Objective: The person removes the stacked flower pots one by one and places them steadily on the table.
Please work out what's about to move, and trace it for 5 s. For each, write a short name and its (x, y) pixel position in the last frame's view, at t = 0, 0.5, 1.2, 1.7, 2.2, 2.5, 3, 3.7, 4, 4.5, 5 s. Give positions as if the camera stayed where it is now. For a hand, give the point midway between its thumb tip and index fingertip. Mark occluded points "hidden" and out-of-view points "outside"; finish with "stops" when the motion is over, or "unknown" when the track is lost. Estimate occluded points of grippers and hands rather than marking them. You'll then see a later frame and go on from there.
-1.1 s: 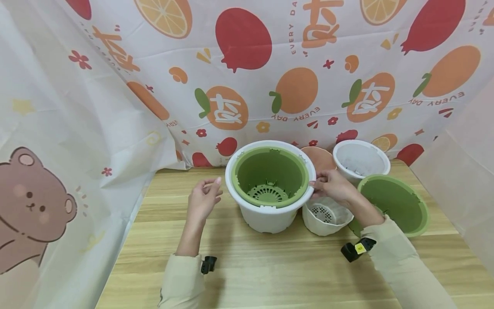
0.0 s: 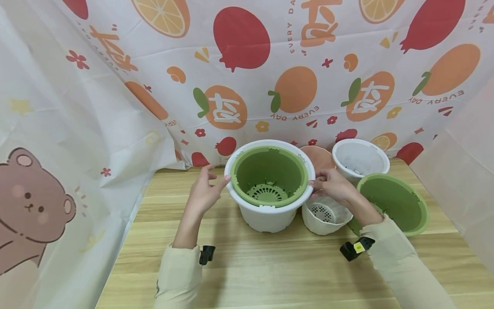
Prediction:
left hand: (208, 170) (219, 168) (227, 167) (228, 172) (227, 174) (223, 174) stops

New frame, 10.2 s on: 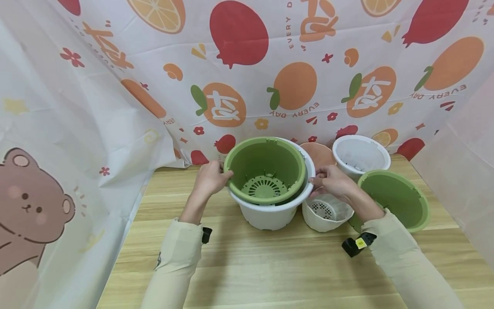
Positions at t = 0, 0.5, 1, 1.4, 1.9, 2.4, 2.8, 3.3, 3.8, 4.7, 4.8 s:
green plastic flower pot: (265, 172) (264, 170) (264, 170) (263, 169) (263, 167) (262, 163) (261, 158) (256, 151) (245, 140) (206, 130) (201, 129)
left hand: (216, 176) (215, 172) (214, 170) (213, 170) (213, 169) (211, 164) (206, 161) (197, 156) (182, 149) (143, 146) (139, 146)

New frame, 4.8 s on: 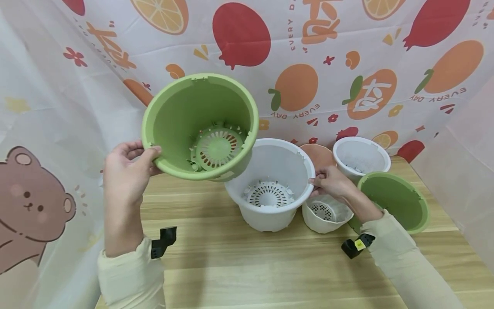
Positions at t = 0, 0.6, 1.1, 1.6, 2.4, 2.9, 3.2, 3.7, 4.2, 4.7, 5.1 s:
green plastic flower pot: (203, 130) (175, 131) (172, 139) (182, 151) (190, 162) (191, 167) (195, 170) (200, 172) stops
left hand: (141, 146) (114, 150) (115, 156) (129, 165) (142, 175) (147, 180) (150, 182) (157, 183) (159, 181) stops

